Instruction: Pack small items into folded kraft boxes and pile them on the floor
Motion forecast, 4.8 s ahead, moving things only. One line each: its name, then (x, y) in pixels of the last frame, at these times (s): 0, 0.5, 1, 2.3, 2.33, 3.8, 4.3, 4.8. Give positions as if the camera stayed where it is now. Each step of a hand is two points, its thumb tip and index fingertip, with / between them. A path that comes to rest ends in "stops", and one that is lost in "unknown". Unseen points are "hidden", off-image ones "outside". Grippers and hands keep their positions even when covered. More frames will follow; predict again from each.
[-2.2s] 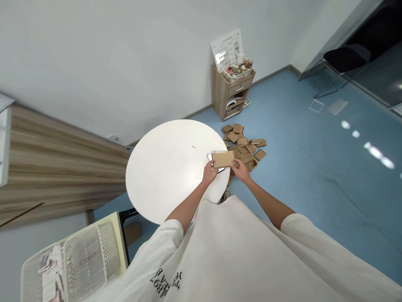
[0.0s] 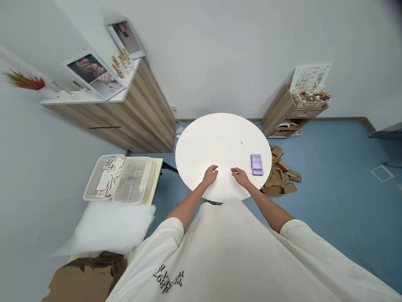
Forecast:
clear hinged plastic case: hidden hidden hidden (142, 194) (142, 194) (171, 171) (216, 174) (222, 176)
left hand: (217, 172)/(219, 168) (208, 190)/(209, 186) (181, 196)/(182, 190) (128, 205)/(133, 192) (128, 205)/(133, 192) (160, 179)/(162, 171) (211, 181)/(215, 175) (219, 177)/(219, 174)
right hand: (233, 174)/(231, 171) (223, 186)/(219, 184) (194, 188)/(191, 186) (138, 191)/(140, 190) (138, 191)/(140, 190) (172, 174)/(171, 171) (222, 179)/(220, 175) (229, 176)/(226, 175)

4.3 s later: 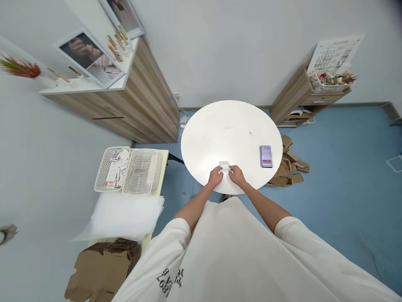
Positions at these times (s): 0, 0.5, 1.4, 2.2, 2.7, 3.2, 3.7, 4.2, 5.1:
left hand: (220, 174)/(223, 168) (227, 170)/(227, 166) (227, 163)/(227, 162) (224, 172)/(223, 166) (224, 172)/(223, 167) (209, 170)/(209, 166) (171, 173)/(171, 169) (125, 179)/(126, 173) (111, 181)/(111, 177)
right hand: (231, 171)/(228, 167) (238, 169)/(235, 168) (237, 165)/(234, 166) (238, 166)/(237, 160) (234, 169)/(232, 164) (220, 164)/(216, 161) (180, 168)/(175, 167) (143, 174)/(139, 174) (131, 174)/(129, 175)

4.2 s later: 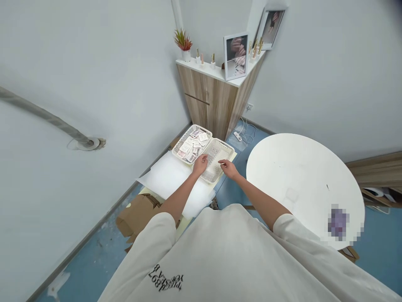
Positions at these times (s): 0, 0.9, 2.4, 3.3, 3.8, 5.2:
small card of press-on nails: hidden hidden (273, 183) (291, 205) (289, 204) (291, 199)
left hand: (206, 160)/(209, 156) (187, 152)/(187, 149) (274, 180)/(274, 178) (288, 207)/(287, 202) (287, 202)/(286, 197) (289, 201)/(291, 196)
right hand: (223, 165)/(218, 163) (213, 159)/(209, 158) (285, 186)/(280, 183) (303, 209)/(300, 206) (305, 207)/(301, 203) (311, 203)/(303, 200)

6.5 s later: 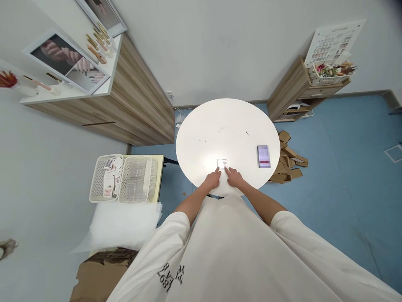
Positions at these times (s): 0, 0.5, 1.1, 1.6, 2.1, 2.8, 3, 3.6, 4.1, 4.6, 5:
white foam wrapping sheet: hidden hidden hidden (107, 231) (105, 234) (103, 240) (108, 238) (156, 216) (204, 177) (218, 169) (215, 168)
left hand: (218, 182)/(223, 173) (216, 188)/(216, 175) (188, 203)/(186, 193) (153, 228)/(154, 218) (150, 233)/(152, 223) (145, 237)/(149, 223) (153, 233)/(156, 220) (179, 211)/(181, 200) (205, 187)/(206, 178) (214, 185)/(214, 178) (212, 187)/(213, 183)
right hand: (228, 179)/(225, 168) (231, 182)/(227, 171) (200, 194)/(196, 189) (167, 222)/(164, 216) (161, 224)/(160, 218) (151, 221)/(152, 217) (160, 215)/(160, 211) (192, 191)/(191, 181) (224, 162)/(227, 154) (239, 166)/(241, 160) (234, 172)/(231, 169)

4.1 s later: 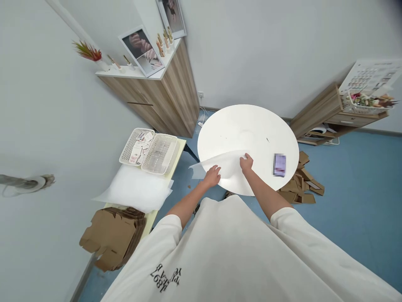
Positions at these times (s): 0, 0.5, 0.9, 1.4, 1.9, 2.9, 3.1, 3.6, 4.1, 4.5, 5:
clear hinged plastic case: (238, 160) (238, 160) (238, 160) (238, 160) (238, 160) (224, 155) (233, 158) (240, 165) stops
small card of press-on nails: hidden hidden hidden hidden hidden (224, 154) (233, 158) (240, 165) (240, 166) hidden hidden
white foam wrapping sheet: (220, 165) (235, 163) (231, 162) (237, 153) (245, 152) (242, 153) (242, 154) (242, 156) (243, 154) stops
left hand: (219, 175)/(221, 168) (227, 177)/(228, 172) (224, 179)/(226, 176) (227, 165)/(230, 155) (229, 165)/(232, 159) (222, 159)/(223, 154) (230, 163)/(232, 155) (236, 168)/(239, 162) (231, 166)/(235, 161) (232, 160)/(236, 157) (235, 169)/(240, 165)
right hand: (242, 158)/(245, 153) (255, 166)/(257, 161) (248, 172)/(245, 168) (250, 169)/(250, 163) (251, 171)/(251, 168) (243, 176)/(242, 171) (242, 177)/(240, 173) (246, 181)/(244, 177) (246, 178)/(243, 177) (246, 165)/(245, 166) (246, 161)/(245, 162)

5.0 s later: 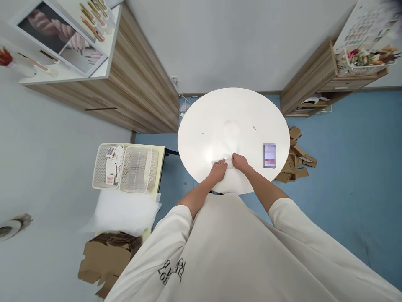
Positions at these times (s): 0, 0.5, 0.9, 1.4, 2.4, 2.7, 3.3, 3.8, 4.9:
white foam wrapping sheet: (228, 153) (230, 154) (226, 161) (225, 158) (226, 162) (225, 165) (226, 160) (226, 162) (216, 156)
left hand: (222, 171)/(227, 165) (222, 168)/(227, 164) (222, 179)/(223, 172) (220, 166)/(222, 163) (222, 176)/(225, 164) (219, 180)/(223, 168) (219, 166)/(220, 164) (219, 169)/(224, 162) (215, 172)/(222, 167)
right hand: (233, 159)/(233, 159) (237, 170)/(232, 163) (230, 178)/(225, 172) (227, 166)/(226, 165) (232, 170)/(230, 161) (227, 181)/(223, 171) (230, 166)/(231, 159) (235, 165)/(239, 160) (224, 166)/(222, 162)

